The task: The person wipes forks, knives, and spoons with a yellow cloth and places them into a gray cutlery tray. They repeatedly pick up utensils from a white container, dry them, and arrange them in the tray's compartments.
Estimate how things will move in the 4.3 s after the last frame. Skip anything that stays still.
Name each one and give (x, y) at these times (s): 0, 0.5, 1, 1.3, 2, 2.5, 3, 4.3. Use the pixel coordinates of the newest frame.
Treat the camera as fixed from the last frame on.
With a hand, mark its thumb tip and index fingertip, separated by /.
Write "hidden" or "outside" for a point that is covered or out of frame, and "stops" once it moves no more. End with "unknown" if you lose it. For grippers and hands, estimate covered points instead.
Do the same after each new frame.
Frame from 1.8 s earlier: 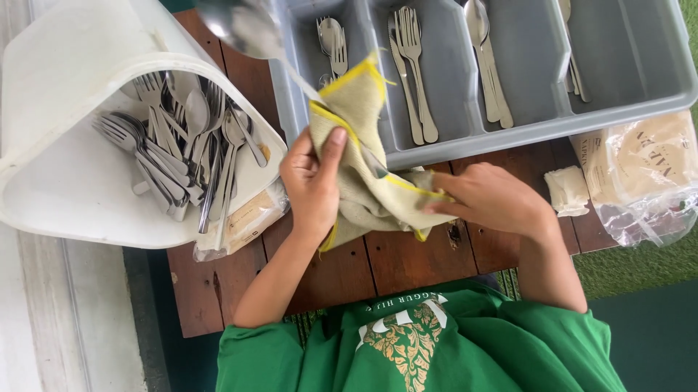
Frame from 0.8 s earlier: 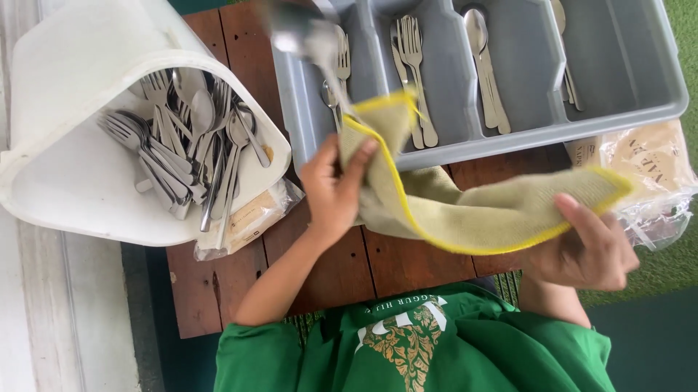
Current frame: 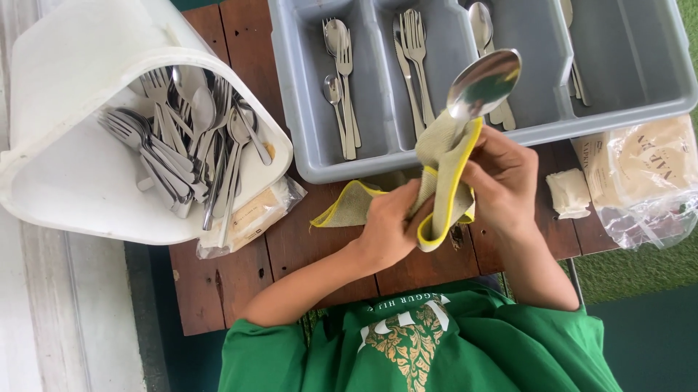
beige cloth with yellow trim: (438, 183) (435, 191) (432, 197) (439, 196) (439, 207) (442, 218) (445, 222) (438, 211)
large steel serving spoon: (458, 122) (439, 136) (438, 155) (434, 157) (441, 156) (462, 157) hidden (459, 155)
left hand: (439, 194)/(426, 209) (434, 200)/(429, 212) (435, 196)/(425, 210) (437, 195)/(421, 212) (438, 204)/(412, 227) (439, 224)/(413, 237) (445, 228)/(418, 244) (440, 214)/(425, 230)
right hand: (447, 157)/(446, 152) (442, 163)/(441, 164) (445, 155)/(441, 154) (459, 139)/(453, 139) (448, 145)/(449, 145) (463, 139)/(471, 139) (466, 137)/(474, 152) (459, 143)/(469, 138)

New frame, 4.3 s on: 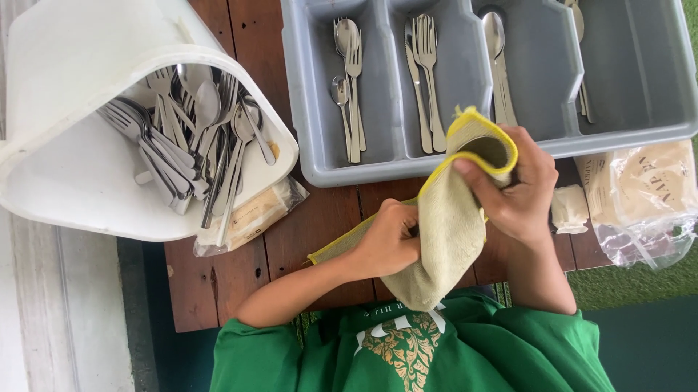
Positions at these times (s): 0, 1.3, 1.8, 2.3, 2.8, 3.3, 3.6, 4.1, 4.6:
beige cloth with yellow trim: (445, 223) (444, 223) (431, 228) (463, 212) (451, 223) (454, 228) (453, 236) stops
large steel serving spoon: (469, 169) (472, 176) (441, 152) (491, 125) (482, 114) (499, 102) (524, 121) (493, 111) (472, 149)
left hand: (446, 226)/(430, 242) (446, 225)/(416, 242) (435, 192)/(422, 215) (447, 213)/(434, 236) (438, 206)/(440, 221) (450, 211)/(451, 227) (457, 232)/(456, 242) (442, 215)/(429, 236) (439, 212)/(449, 220)
right hand: (470, 157)/(480, 152) (451, 167)/(474, 145) (450, 163)/(448, 169) (481, 126)/(483, 134) (453, 162)/(451, 172) (450, 179)/(454, 186) (470, 177)/(477, 178) (447, 179)/(460, 194) (447, 179)/(453, 182)

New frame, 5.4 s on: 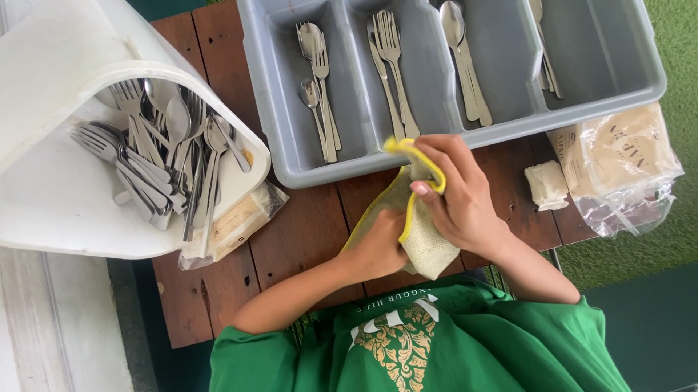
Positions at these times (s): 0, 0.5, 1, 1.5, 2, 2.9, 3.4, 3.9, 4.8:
beige cloth with yellow trim: (420, 226) (397, 215) (421, 210) (412, 229) (440, 223) (519, 199) (576, 143) (596, 130) (430, 185)
large steel serving spoon: hidden hidden hidden (421, 183) (501, 143) (504, 77) (553, 58) (552, 46) (552, 46)
left hand: (429, 228)/(411, 244) (428, 237)/(424, 240) (416, 217)/(422, 235) (410, 201)/(419, 214) (431, 217)/(435, 227) (528, 158)/(515, 182) (594, 102)/(596, 122) (584, 118)/(586, 130) (410, 167)/(410, 185)
right hand: (422, 178)/(423, 157) (408, 188)/(442, 198) (487, 131)/(456, 178) (450, 185)/(433, 177) (505, 150)/(507, 150) (530, 138)/(529, 152) (591, 69)/(587, 84) (645, 53)/(637, 60) (436, 151)/(427, 146)

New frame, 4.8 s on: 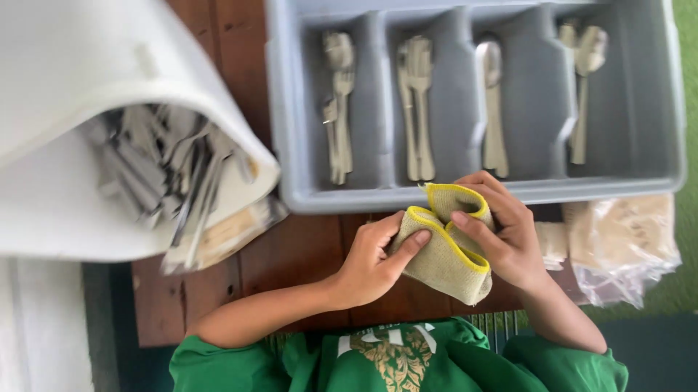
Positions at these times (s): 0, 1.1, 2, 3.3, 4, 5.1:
beige cloth with yellow trim: (445, 248) (336, 252) (331, 226) (380, 268) (378, 250) (399, 238)
large steel serving spoon: hidden (194, 205) (200, 273) (438, 169) (367, 128) (410, 164)
left hand: (429, 230)/(425, 246) (291, 210)/(305, 202) (325, 224)/(331, 206) (380, 245)/(373, 246) (361, 228)/(362, 234) (388, 257)/(380, 278)
right hand: (456, 211)/(447, 202) (238, 204)/(230, 200) (249, 298)/(228, 298) (385, 235)/(380, 226) (468, 241)/(448, 232) (395, 185)/(395, 193)

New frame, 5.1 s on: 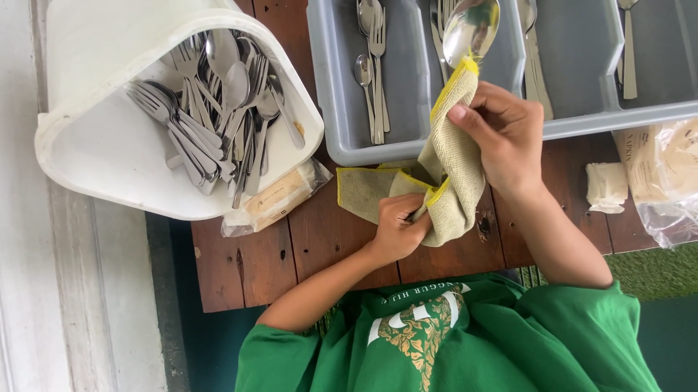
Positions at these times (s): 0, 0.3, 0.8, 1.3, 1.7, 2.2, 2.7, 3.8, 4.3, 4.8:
beige cloth with yellow trim: (449, 174) (437, 203) (455, 172) (446, 182) (435, 193) (448, 196) (452, 198) (447, 201) (445, 207) (441, 201)
large steel serving spoon: (458, 93) (444, 78) (475, 84) (460, 110) (431, 129) hidden hidden hidden hidden hidden
left hand: (436, 201)/(429, 223) (432, 191)/(418, 216) (442, 200)/(436, 219) (444, 194)/(433, 216) (439, 191)/(422, 216) (445, 211)/(429, 233) (449, 215)/(425, 234) (454, 217)/(428, 235) (457, 220)/(422, 237) (450, 211)/(419, 227)
right hand: (445, 112)/(444, 123) (430, 167)/(433, 174) (460, 113)/(459, 121) (444, 134)/(447, 148) (429, 153)/(429, 160) (441, 151)/(448, 146) (445, 154)/(448, 138) (457, 136)/(462, 135) (448, 142)/(469, 143) (436, 155)/(454, 138)

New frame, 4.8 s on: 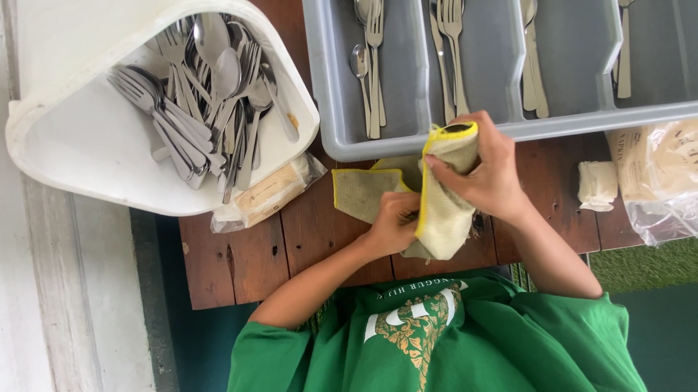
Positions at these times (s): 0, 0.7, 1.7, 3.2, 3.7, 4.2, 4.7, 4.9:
beige cloth with yellow trim: (438, 201) (427, 201) (454, 197) (505, 185) (518, 178) (516, 191) (519, 169) (502, 186)
large steel serving spoon: hidden hidden hidden (520, 70) (545, 63) (537, 68) (566, 85) (517, 119)
left hand: (447, 212)/(416, 227) (433, 212)/(422, 221) (446, 216)/(441, 213) (498, 175)/(476, 204) (505, 182)/(485, 208) (510, 185)/(497, 202) (503, 195)/(487, 212) (493, 169)/(481, 193)
right hand: (435, 155)/(454, 138) (424, 171)/(427, 158) (492, 146)/(477, 153) (502, 133)/(513, 149) (525, 111)/(535, 121) (504, 147)/(519, 142) (547, 110)/(555, 121) (499, 146)/(508, 147)

